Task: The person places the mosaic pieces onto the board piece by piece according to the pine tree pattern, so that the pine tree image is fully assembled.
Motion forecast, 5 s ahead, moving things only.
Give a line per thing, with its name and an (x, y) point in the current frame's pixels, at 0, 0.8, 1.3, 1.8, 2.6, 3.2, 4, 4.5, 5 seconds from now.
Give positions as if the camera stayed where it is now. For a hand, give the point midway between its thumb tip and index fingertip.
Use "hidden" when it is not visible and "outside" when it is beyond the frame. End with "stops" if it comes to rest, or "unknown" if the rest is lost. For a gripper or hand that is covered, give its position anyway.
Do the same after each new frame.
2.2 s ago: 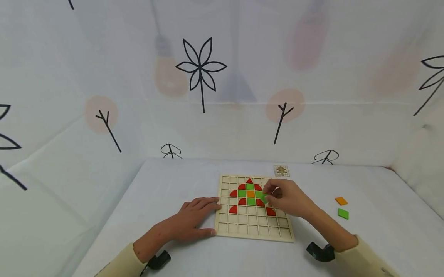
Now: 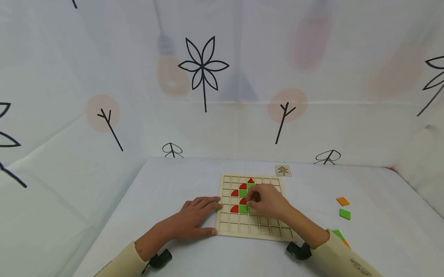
green square mosaic tile: (345, 214) (345, 214) (345, 214) (345, 214) (346, 215) (338, 213) (313, 214) (296, 211) (278, 211)
right hand: (255, 205) (288, 207) (318, 208) (350, 210) (352, 217) (345, 215) (318, 215) (301, 212) (284, 212)

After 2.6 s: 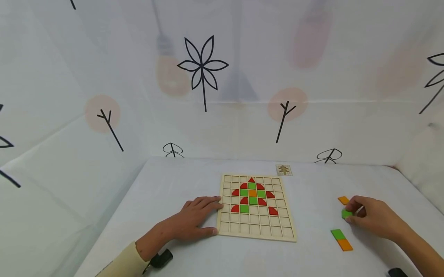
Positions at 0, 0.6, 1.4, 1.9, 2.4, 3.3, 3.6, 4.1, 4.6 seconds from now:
green square mosaic tile: (347, 215) (340, 212) (314, 213) (296, 211) (279, 211) (263, 209) stops
right hand: (354, 216) (346, 215) (319, 214) (302, 212) (285, 211) (269, 209) (269, 209) (273, 207) (299, 196)

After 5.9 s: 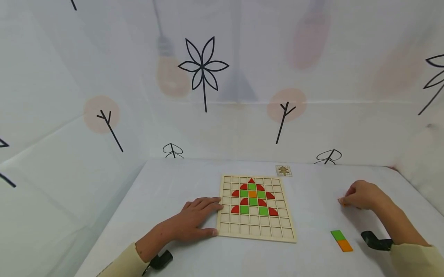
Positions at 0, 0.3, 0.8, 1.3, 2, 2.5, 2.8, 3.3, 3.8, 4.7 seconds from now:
orange square mosaic tile: (341, 200) (339, 199) (336, 197) (322, 195) (299, 198) (283, 197) (274, 198) (260, 204) (255, 209) (254, 210)

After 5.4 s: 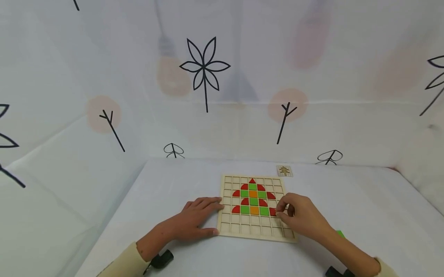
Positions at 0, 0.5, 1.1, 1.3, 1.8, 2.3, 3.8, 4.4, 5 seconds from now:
green square mosaic tile: (340, 233) (340, 233) (340, 233) (337, 234) (336, 234) (335, 231) (286, 222) (268, 219) (256, 219)
right hand: (284, 215) (312, 218) (339, 230) (345, 237) (344, 238) (340, 234) (293, 221) (275, 218) (263, 217)

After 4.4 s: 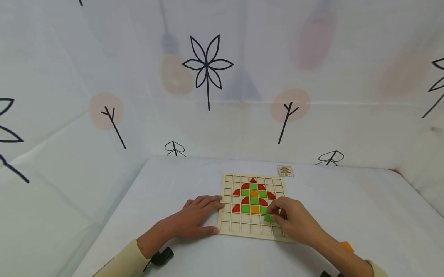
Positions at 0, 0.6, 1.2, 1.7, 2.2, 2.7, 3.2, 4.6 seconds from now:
green square mosaic tile: (268, 219) (257, 219) stops
right hand: (276, 218) (263, 216) (262, 218) (273, 220) (305, 224) (331, 229) (349, 244) (342, 237)

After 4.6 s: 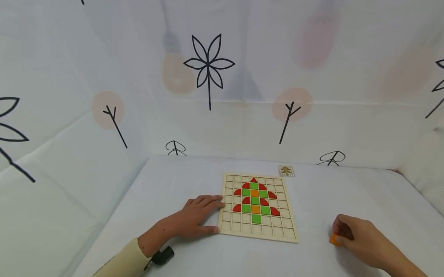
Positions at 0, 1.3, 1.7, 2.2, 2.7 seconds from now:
orange square mosaic tile: (335, 240) (280, 226) (267, 226) (259, 227) (257, 229)
right hand: (343, 238) (285, 225) (273, 225) (265, 225) (263, 227)

